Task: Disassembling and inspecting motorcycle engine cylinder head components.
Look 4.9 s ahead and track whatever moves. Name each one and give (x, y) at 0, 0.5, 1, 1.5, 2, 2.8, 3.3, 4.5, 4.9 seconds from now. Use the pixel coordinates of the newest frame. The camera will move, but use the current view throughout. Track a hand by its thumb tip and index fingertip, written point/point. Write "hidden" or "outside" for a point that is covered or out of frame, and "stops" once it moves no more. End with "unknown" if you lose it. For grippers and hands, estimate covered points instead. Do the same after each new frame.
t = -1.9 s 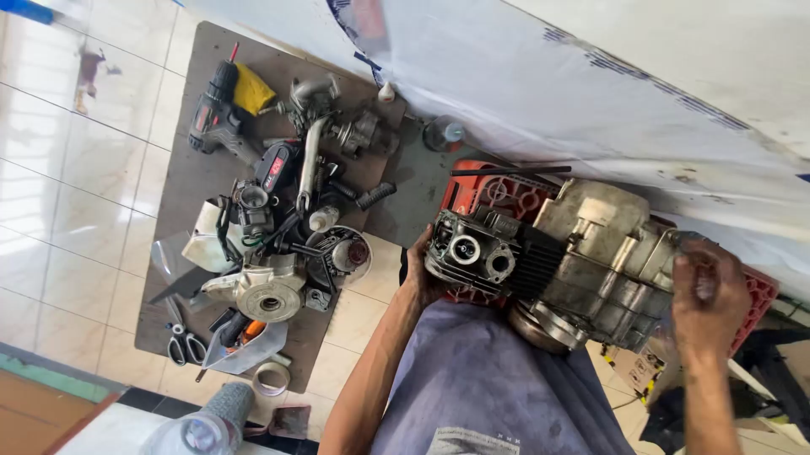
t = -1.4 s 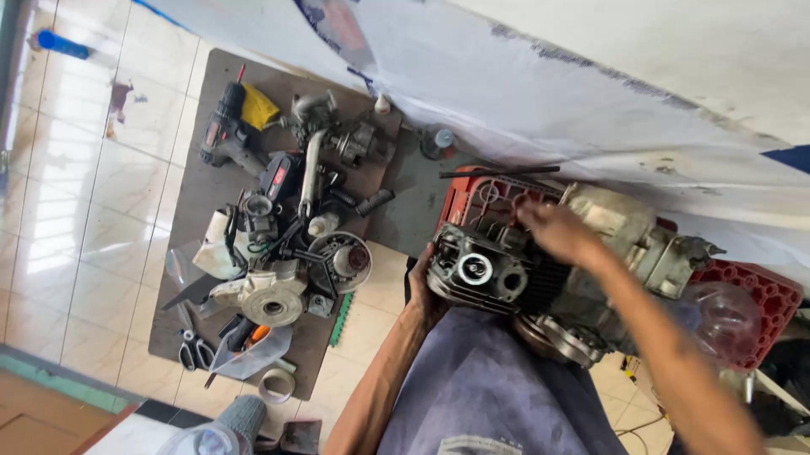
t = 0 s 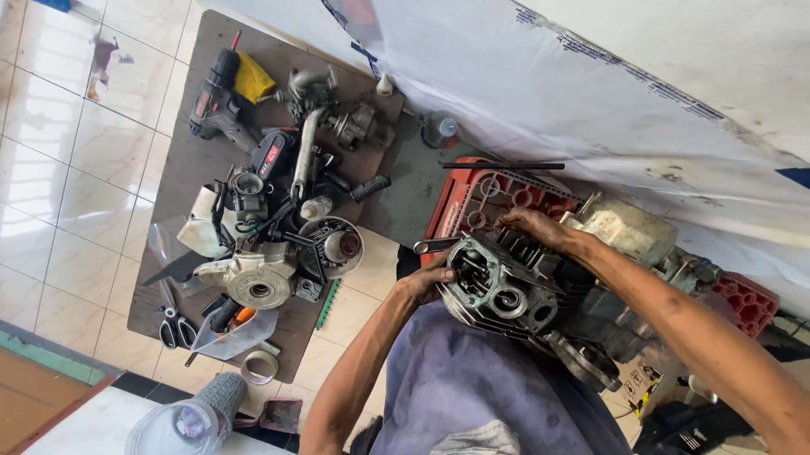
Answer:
metal ring wrench: (435, 245) (439, 244) (433, 249) (454, 242) (432, 249) (427, 250) (424, 251) hidden (433, 245)
left hand: (453, 276)/(469, 245) (463, 253)/(478, 240) (478, 292)/(497, 232) (447, 238)/(450, 212) (512, 312)/(459, 226) (504, 319)/(478, 231) (499, 324)/(481, 233) (445, 281)/(442, 229) (450, 268)/(466, 258)
right hand: (513, 212)/(497, 222) (515, 223)/(503, 225) (520, 226)/(505, 224) (513, 227)/(500, 224) (514, 227)/(497, 225) (508, 219)/(489, 222) (510, 221)/(496, 225) (524, 228)/(505, 229) (525, 226)/(509, 228)

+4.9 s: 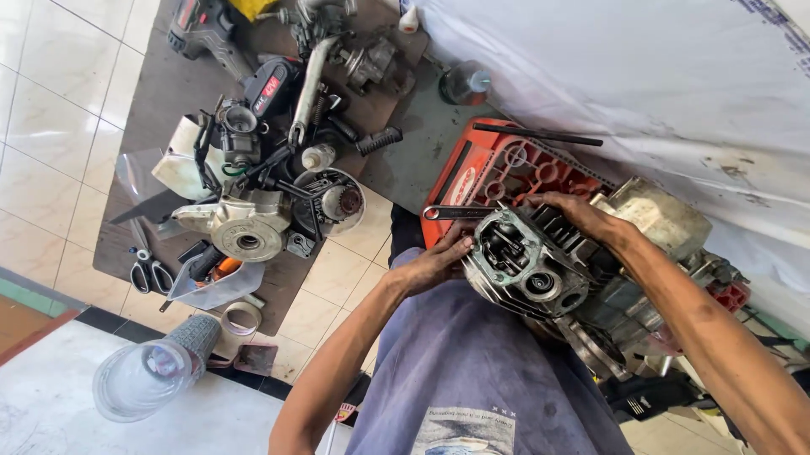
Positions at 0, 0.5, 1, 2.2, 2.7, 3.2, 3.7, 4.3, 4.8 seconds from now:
motorcycle engine with finned cylinder head: (605, 272) (597, 269) (587, 274) (587, 261) (586, 238) (588, 251) (584, 257) (582, 256) (573, 248)
metal ring wrench: (452, 212) (445, 220) (444, 230) (451, 237) (447, 210) (446, 222) (440, 233) (448, 250) hidden
left hand: (470, 241)/(485, 230) (457, 226)/(487, 225) (458, 228)/(487, 229) (471, 273)/(474, 252) (505, 266)/(512, 238) (470, 253)/(483, 235) (483, 266)/(471, 256) (497, 287)/(495, 262) (483, 266)/(470, 255)
right hand: (547, 201)/(527, 202) (530, 189)/(517, 200) (532, 179)/(515, 171) (527, 183)/(519, 185) (522, 156)/(515, 156) (541, 158)/(534, 152) (537, 154)/(535, 157) (528, 151)/(523, 156) (503, 151)/(497, 148)

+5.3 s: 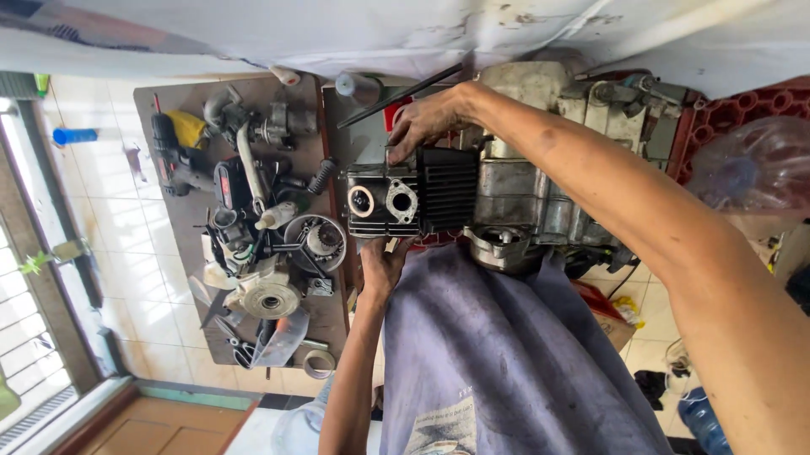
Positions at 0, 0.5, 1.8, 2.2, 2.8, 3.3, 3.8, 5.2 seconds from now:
motorcycle engine with finned cylinder head: (494, 183) (497, 179) (443, 193) (436, 189) (428, 189) (419, 185) (434, 185) (459, 184)
left hand: (414, 237)/(406, 228) (407, 234)/(400, 224) (359, 209)/(409, 203) (356, 210)/(382, 196) (358, 209)/(384, 197) (348, 204)/(378, 192) (367, 203)/(397, 200) (350, 199)/(381, 186)
right hand: (396, 163)/(393, 146) (390, 166)/(392, 146) (352, 181)/(391, 181) (364, 173)/(393, 180) (346, 174)/(390, 164) (334, 174)/(386, 168) (358, 166)/(373, 156) (363, 170)/(357, 170)

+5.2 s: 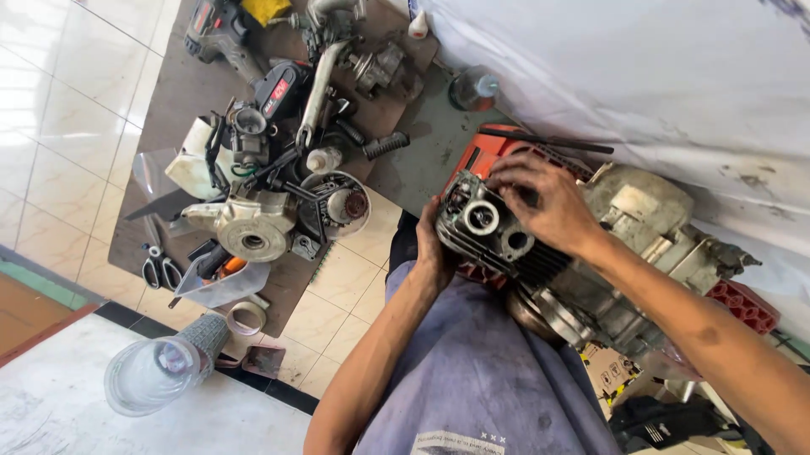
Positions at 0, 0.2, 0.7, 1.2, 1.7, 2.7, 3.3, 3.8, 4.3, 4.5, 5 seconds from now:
motorcycle engine with finned cylinder head: (580, 259) (582, 261) (587, 260) (588, 256) (600, 241) (568, 263) (556, 269) (557, 270) (567, 265) (574, 264) (574, 268)
left hand: (433, 197)/(466, 200) (432, 195)/(468, 195) (430, 199)/(466, 203) (432, 199)/(470, 205) (435, 201)/(470, 208) (420, 230)/(445, 229) (514, 290)/(464, 237) (509, 282)/(459, 231) (464, 247)/(439, 222) (427, 210)/(457, 215) (457, 226)/(437, 171)
right hand: (503, 194)/(493, 188) (505, 192)/(492, 182) (504, 194)/(491, 182) (508, 198)/(500, 164) (510, 238)/(513, 202) (513, 254)/(504, 184) (493, 202)/(492, 170) (489, 202)/(487, 165) (486, 205)/(486, 165) (494, 211)/(492, 173) (526, 254)/(529, 162)

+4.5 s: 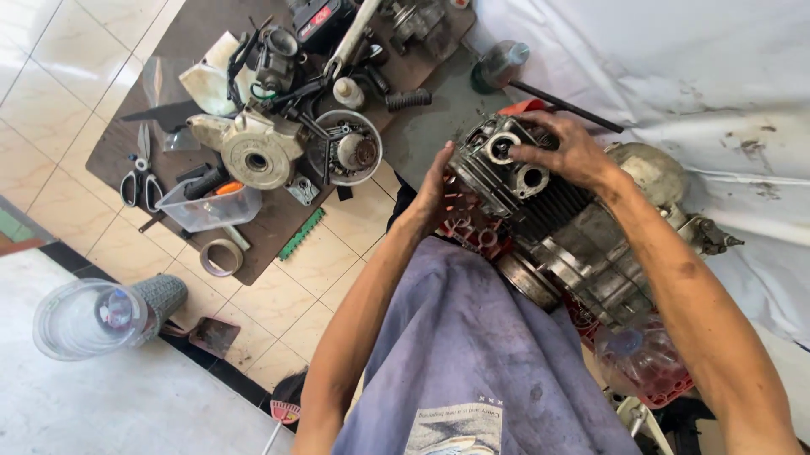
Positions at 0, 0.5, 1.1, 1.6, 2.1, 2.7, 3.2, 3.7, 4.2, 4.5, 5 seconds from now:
motorcycle engine with finned cylinder head: (580, 217) (583, 211) (589, 209) (590, 204) (582, 203) (578, 199) (576, 202) (573, 204) (583, 197) (586, 196) (561, 226)
left hand: (449, 146)/(470, 169) (483, 149)/(468, 106) (434, 141)/(501, 117) (442, 178)/(501, 116) (458, 127)/(455, 156) (474, 122)/(481, 146) (470, 130)/(485, 152) (474, 136)/(489, 164) (487, 119)/(503, 149) (489, 114)/(500, 144) (476, 121)/(490, 165)
right hand: (516, 150)/(516, 121) (538, 197)/(555, 111) (533, 200)/(559, 177) (532, 201)/(547, 185) (507, 134)/(578, 147) (486, 110)/(567, 131) (482, 120)/(551, 131) (485, 120)/(537, 138) (488, 122)/(541, 142) (507, 122)/(548, 136) (645, 291)/(662, 301)

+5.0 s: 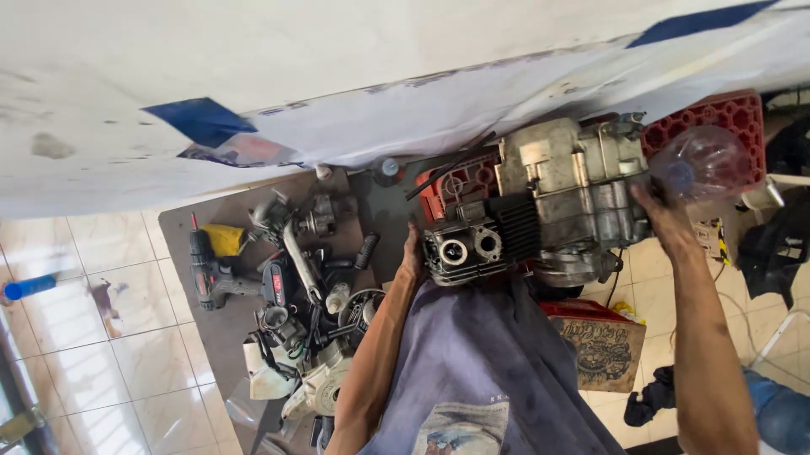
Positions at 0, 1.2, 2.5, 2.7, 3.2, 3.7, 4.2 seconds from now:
motorcycle engine with finned cylinder head: (538, 212) (573, 213) (567, 207) (563, 213) (558, 209) (552, 213) (563, 205)
left hand: (416, 222)/(455, 229) (446, 245)/(463, 232) (460, 245)/(474, 226) (441, 240)/(456, 244) (424, 223)/(449, 226) (424, 222)/(454, 229) (424, 216)/(450, 218)
right hand: (636, 189)/(655, 173) (496, 257)/(558, 212) (486, 256)/(532, 224) (569, 270)/(595, 229) (651, 165)/(658, 149) (636, 236)/(642, 211) (589, 248)/(606, 257)

